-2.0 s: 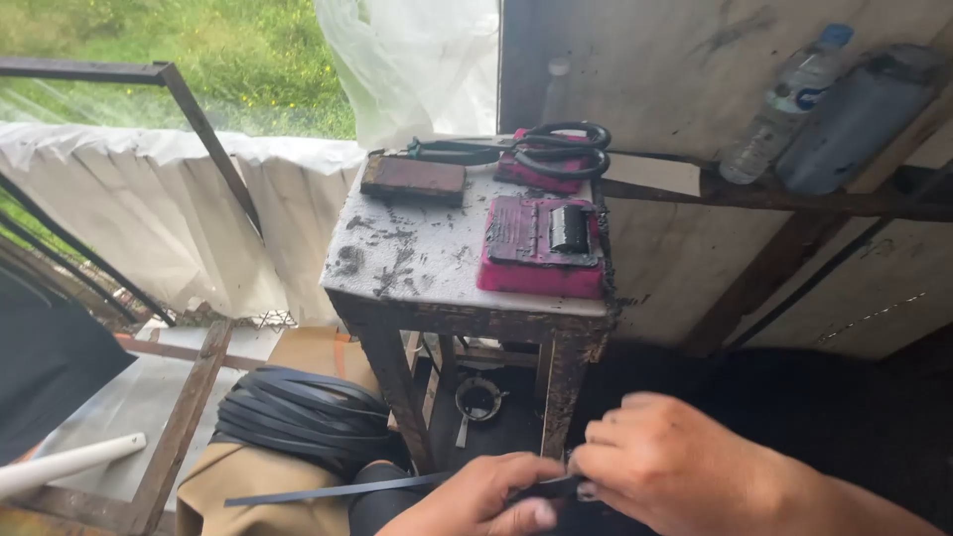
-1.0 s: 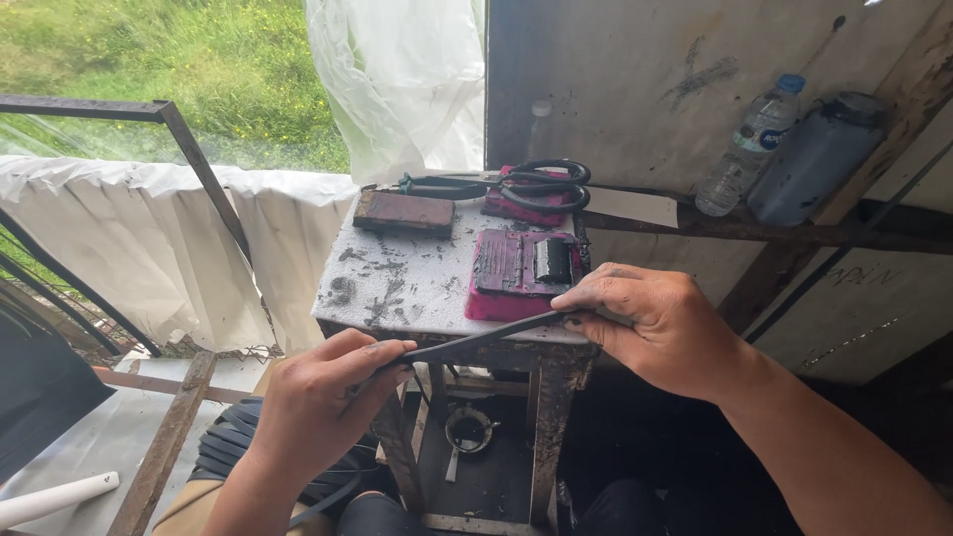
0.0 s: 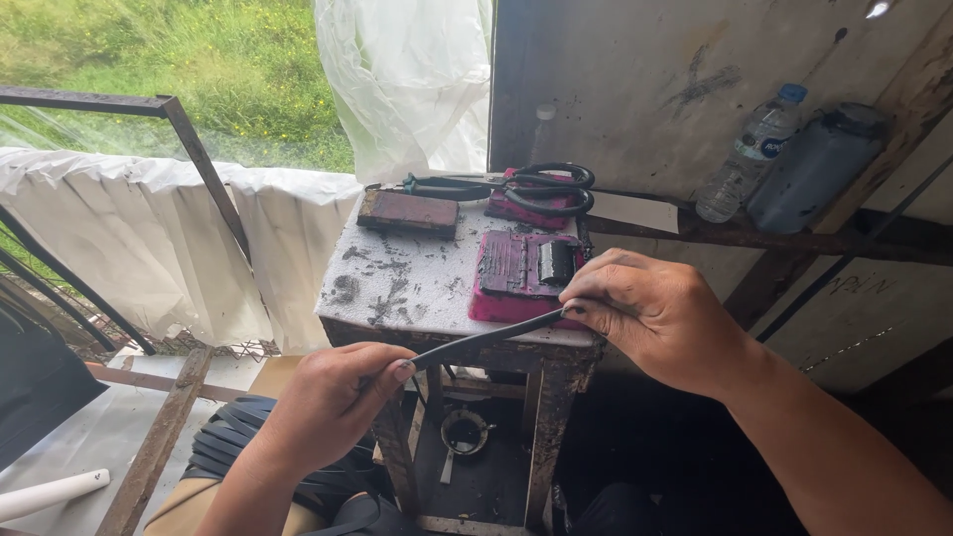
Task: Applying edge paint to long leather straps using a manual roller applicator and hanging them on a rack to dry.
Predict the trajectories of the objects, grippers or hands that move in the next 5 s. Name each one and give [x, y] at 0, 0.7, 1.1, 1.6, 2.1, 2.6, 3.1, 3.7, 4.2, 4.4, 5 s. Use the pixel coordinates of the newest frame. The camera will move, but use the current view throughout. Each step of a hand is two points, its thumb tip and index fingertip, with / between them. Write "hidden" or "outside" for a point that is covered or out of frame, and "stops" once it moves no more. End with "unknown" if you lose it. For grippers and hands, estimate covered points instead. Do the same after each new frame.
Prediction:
long black leather strap: [476, 341] [407, 268] [427, 254] [436, 250] [492, 253] [574, 256] [609, 254] [560, 253] [463, 242] [460, 242] [539, 253]
left hand: [407, 368]/[416, 365] [319, 281]/[325, 298] [353, 254]/[358, 245] [362, 248]/[365, 235] [428, 247]/[433, 242] [508, 246]/[503, 258] [553, 245]/[552, 240] [537, 252]/[546, 238] [389, 241]/[400, 233] [391, 236]/[399, 231] [482, 250]/[483, 241]
right hand: [571, 316]/[565, 301] [528, 246]/[513, 235] [537, 245]/[523, 243] [546, 248]/[531, 247] [621, 254]/[600, 251] [701, 271]/[686, 259] [738, 269]/[715, 258] [600, 253]/[584, 249] [563, 244]/[547, 243] [553, 245]/[540, 247] [646, 259]/[627, 257]

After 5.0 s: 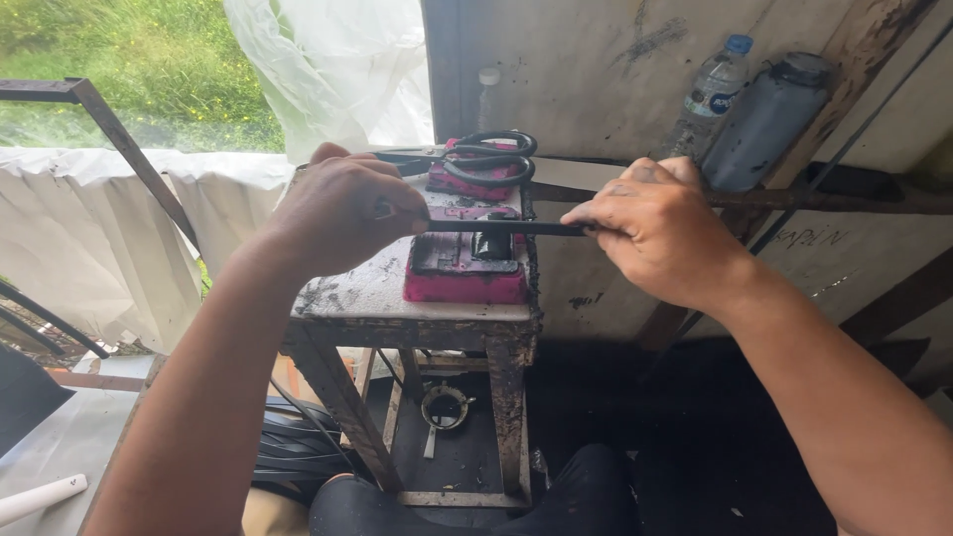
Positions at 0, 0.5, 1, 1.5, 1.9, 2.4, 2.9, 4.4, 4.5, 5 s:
long black leather strap: [484, 226] [560, 229] [525, 226] [435, 225] [483, 228] [566, 231] [556, 227] [530, 226] [551, 226] [579, 228]
left hand: [425, 226]/[426, 217] [502, 224]/[500, 222] [488, 226]/[491, 208] [361, 227]/[369, 214] [413, 231]/[414, 222] [497, 227]/[488, 230] [513, 214]/[520, 210] [453, 225]/[447, 231] [472, 226]/[463, 235] [511, 219]/[509, 208]
right hand: [593, 226]/[574, 225] [666, 236]/[640, 229] [573, 225]/[553, 219] [553, 222]/[530, 220] [598, 224]/[573, 223] [682, 236]/[649, 230] [647, 227]/[608, 224] [665, 229]/[631, 225] [677, 234]/[647, 224] [705, 232]/[671, 231]

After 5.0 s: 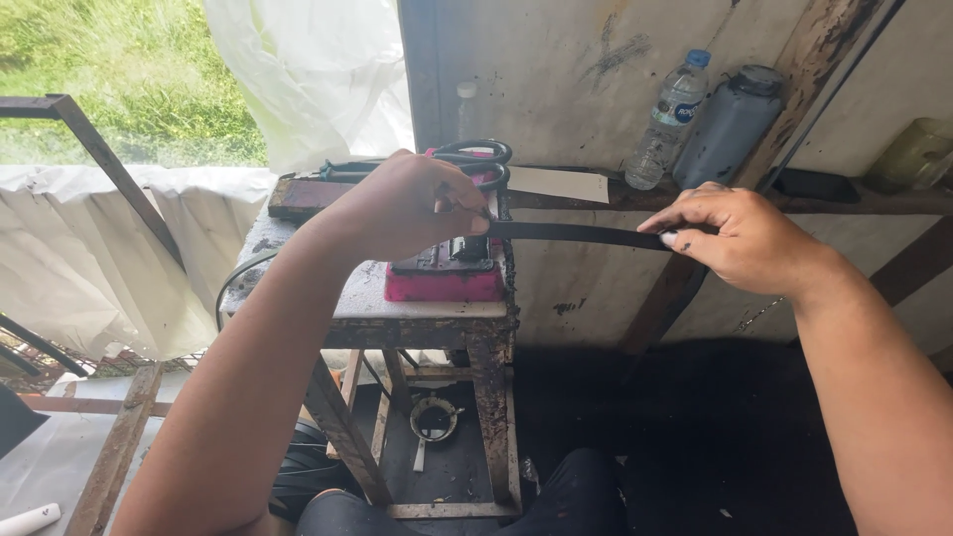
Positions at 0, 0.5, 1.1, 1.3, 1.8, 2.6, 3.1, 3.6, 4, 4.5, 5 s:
long black leather strap: [551, 232] [551, 232] [448, 226] [431, 229] [468, 233] [557, 227] [562, 216] [572, 222] [526, 236] [456, 229] [435, 228]
left hand: [485, 224]/[483, 214] [508, 227]/[512, 216] [352, 234]/[359, 222] [338, 232]/[347, 222] [387, 237]/[392, 227] [476, 217]/[476, 208] [494, 209]/[487, 197] [518, 225]/[516, 211] [451, 239]/[460, 223] [338, 241]/[344, 237] [329, 230]/[335, 227]
right hand: [670, 233]/[639, 233] [622, 212]/[580, 212] [562, 222]/[539, 214] [546, 226]/[522, 221] [587, 231]/[560, 227] [674, 232]/[642, 228] [661, 237]/[630, 258] [619, 210]/[581, 206] [598, 225]/[563, 225] [553, 224]/[533, 220] [539, 229]/[514, 225]

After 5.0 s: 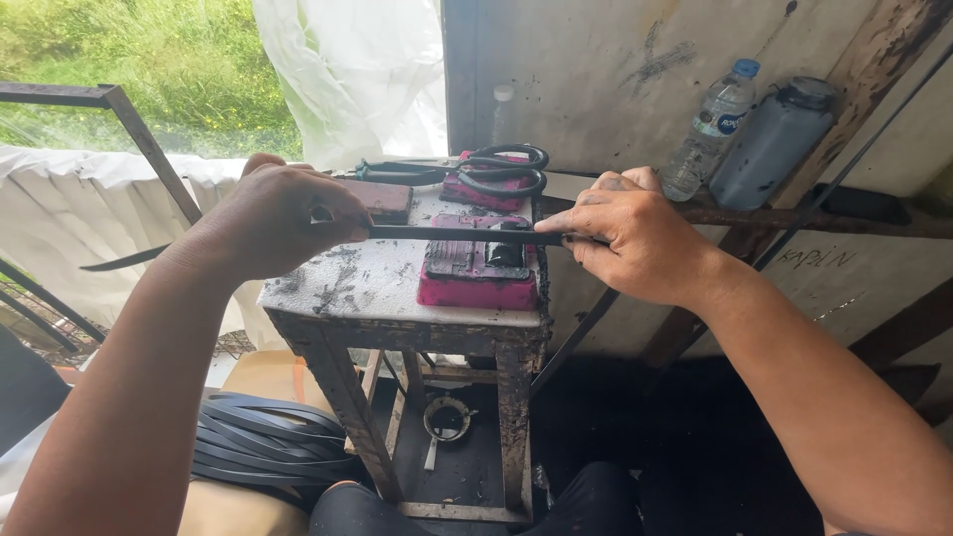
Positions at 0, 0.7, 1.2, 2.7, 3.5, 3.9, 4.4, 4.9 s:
long black leather strap: [469, 234] [552, 239] [603, 238] [544, 230] [502, 234] [569, 239] [620, 240] [635, 245]
left hand: [365, 230]/[370, 228] [458, 232]/[454, 244] [509, 235]/[501, 240] [435, 218]/[444, 208] [407, 228]/[414, 228] [473, 228]/[479, 227] [519, 221]/[519, 217] [541, 203]/[537, 204]
right hand: [575, 240]/[549, 234] [661, 251]/[632, 240] [709, 248]/[683, 237] [619, 231]/[596, 232] [586, 237]/[561, 235] [658, 243]/[631, 240] [694, 248]/[667, 243] [686, 252]/[661, 253]

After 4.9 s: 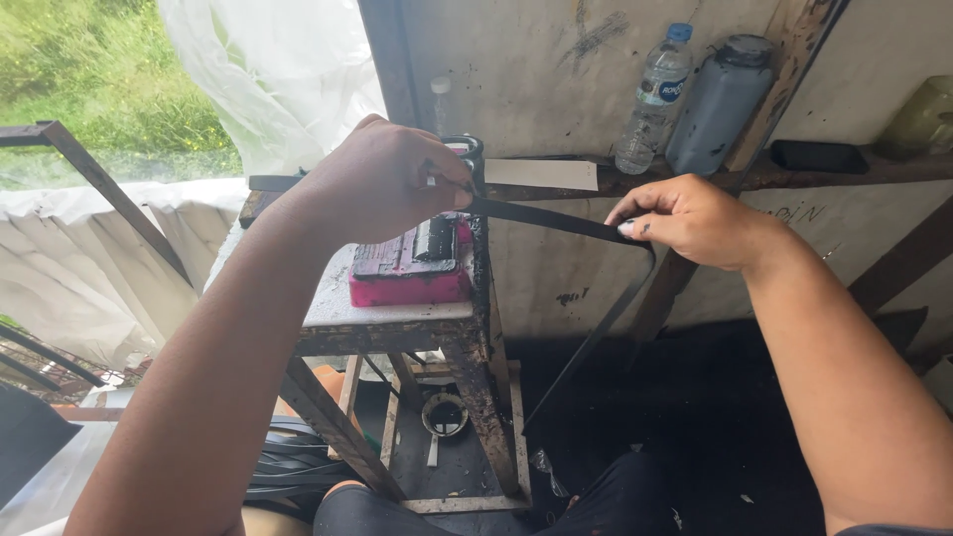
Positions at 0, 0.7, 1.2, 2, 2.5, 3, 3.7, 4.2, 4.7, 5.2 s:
long black leather strap: [573, 225] [531, 220] [444, 223] [470, 229] [541, 222] [552, 223] [606, 225] [656, 218] [701, 191] [671, 237]
left hand: [465, 194]/[466, 195] [420, 195]/[437, 183] [267, 219]/[269, 225] [325, 240]/[318, 251] [396, 226]/[391, 239] [373, 231]/[375, 241] [420, 228]/[419, 226] [458, 229]/[460, 224] [475, 211]/[482, 199] [443, 227]/[458, 217]
right hand: [630, 226]/[608, 230] [558, 215]/[535, 209] [525, 229]/[502, 221] [562, 228]/[531, 218] [638, 220]/[609, 207] [652, 222]/[623, 210] [729, 226]/[705, 211] [766, 207]/[747, 197] [802, 205]/[778, 195] [767, 244]/[742, 234]

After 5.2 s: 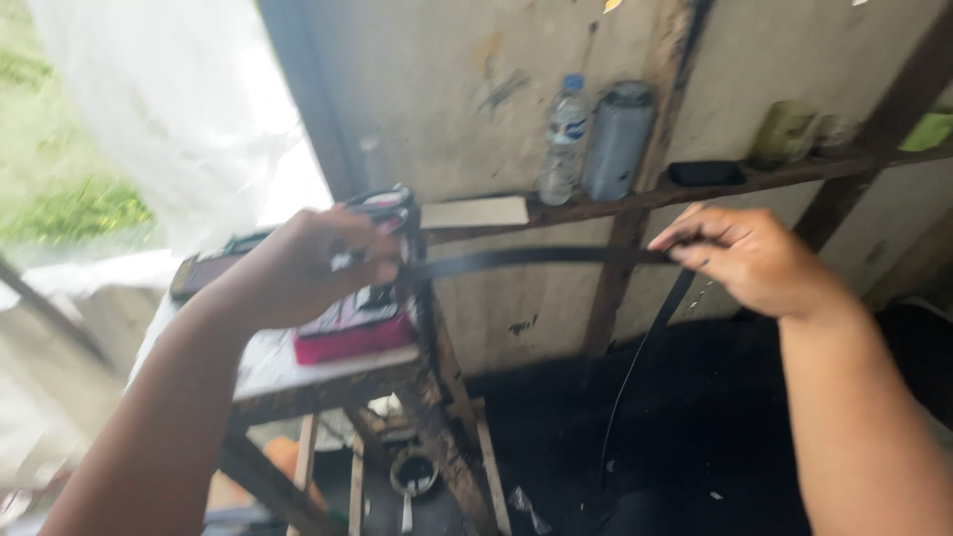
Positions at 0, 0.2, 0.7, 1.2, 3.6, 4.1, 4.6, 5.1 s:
long black leather strap: [596, 255] [593, 296] [724, 326] outside outside outside hidden hidden
left hand: [389, 271]/[402, 260] [405, 280]/[413, 275] [546, 242]/[541, 247] outside outside unknown
right hand: [676, 251]/[655, 245] [665, 301]/[642, 290] [734, 334]/[719, 332] outside unknown

